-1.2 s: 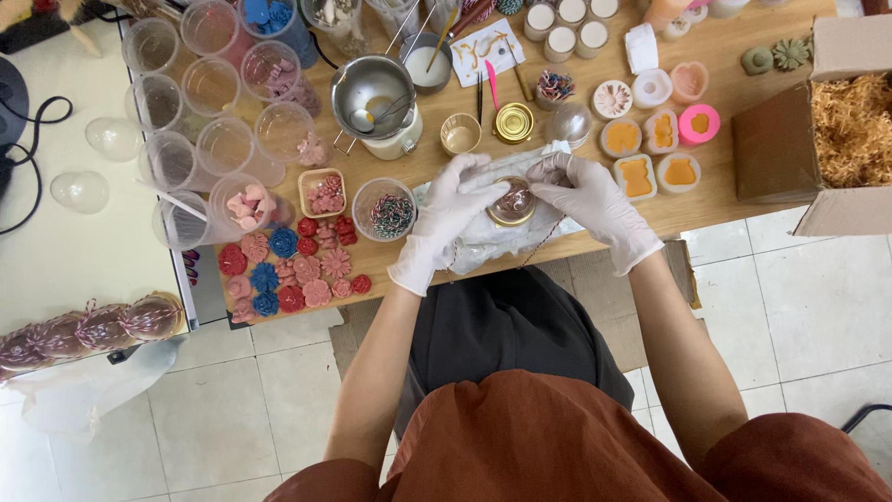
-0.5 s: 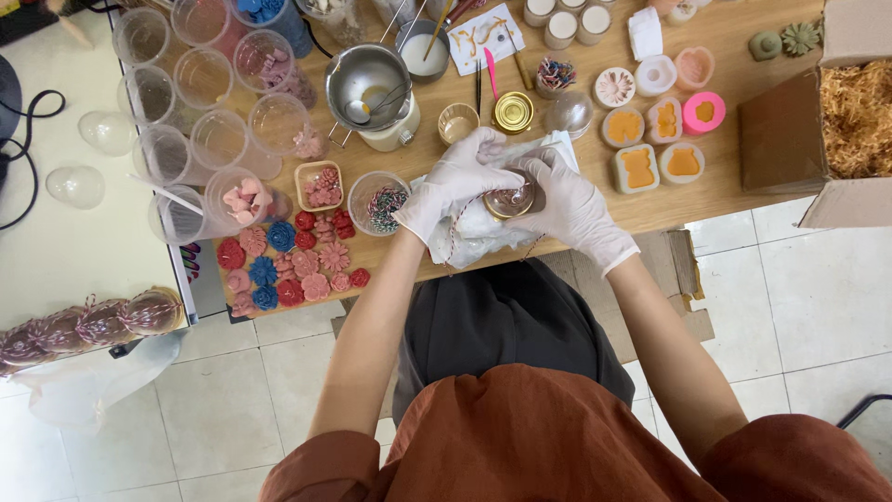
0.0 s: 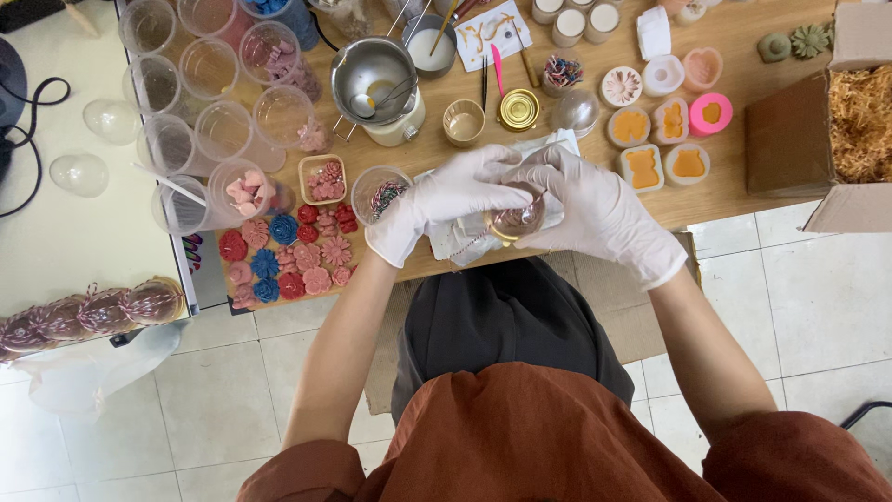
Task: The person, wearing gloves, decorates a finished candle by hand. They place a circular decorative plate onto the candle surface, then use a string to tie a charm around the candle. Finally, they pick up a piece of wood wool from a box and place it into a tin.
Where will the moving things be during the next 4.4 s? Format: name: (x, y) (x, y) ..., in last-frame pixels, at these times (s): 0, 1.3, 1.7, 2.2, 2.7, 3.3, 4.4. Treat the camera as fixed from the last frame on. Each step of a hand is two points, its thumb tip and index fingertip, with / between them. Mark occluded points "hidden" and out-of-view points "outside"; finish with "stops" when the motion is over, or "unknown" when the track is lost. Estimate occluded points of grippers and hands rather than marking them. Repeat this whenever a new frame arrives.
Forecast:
gold candle tin with clear dome: (514, 212) (495, 241) (458, 210) (455, 201) (475, 221) (477, 245) (491, 226)
red and white twine: (513, 212) (503, 246) (481, 223) (475, 241) (481, 240) (481, 257) (506, 223)
left hand: (521, 196)/(521, 156) (502, 246)/(495, 224) (455, 207)/(450, 185) (444, 196)/(444, 178) (472, 223)/(464, 194) (476, 234)/(480, 223) (503, 226)/(500, 212)
right hand: (522, 245)/(522, 175) (503, 239)/(497, 233) (507, 248)/(512, 234) (484, 307)/(483, 293) (495, 263)/(493, 240) (525, 240)/(503, 238) (528, 213)/(526, 221)

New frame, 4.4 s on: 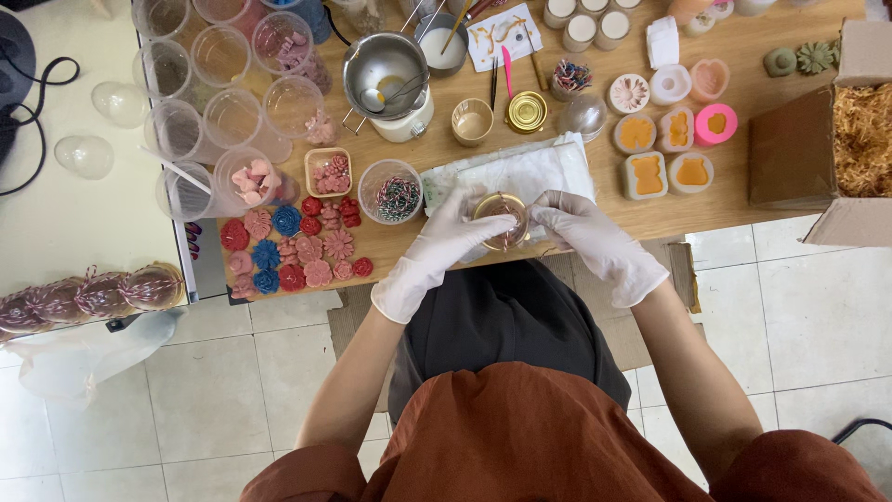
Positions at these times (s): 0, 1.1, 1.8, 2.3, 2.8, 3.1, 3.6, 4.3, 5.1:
gold candle tin with clear dome: (499, 222) (498, 190) (497, 191) (499, 189) (496, 198) stops
red and white twine: (513, 220) (490, 187) (489, 187) (460, 186) (503, 185) (531, 173) (503, 152) (507, 154) (512, 148)
left hand: (511, 222)/(507, 208) (459, 184)/(466, 156) (456, 176)/(446, 170) (412, 177)/(406, 183) (420, 136)/(443, 138) (523, 176)/(525, 131) (494, 138)/(496, 134) (510, 156)/(504, 145) (489, 173)/(489, 163)
right hand: (536, 212)/(533, 219) (492, 217)/(500, 161) (499, 221)/(501, 167) (502, 221)/(507, 147) (570, 148)/(545, 131) (588, 105)/(541, 95) (561, 73)/(550, 28) (531, 172)/(536, 142) (548, 134)/(548, 130)

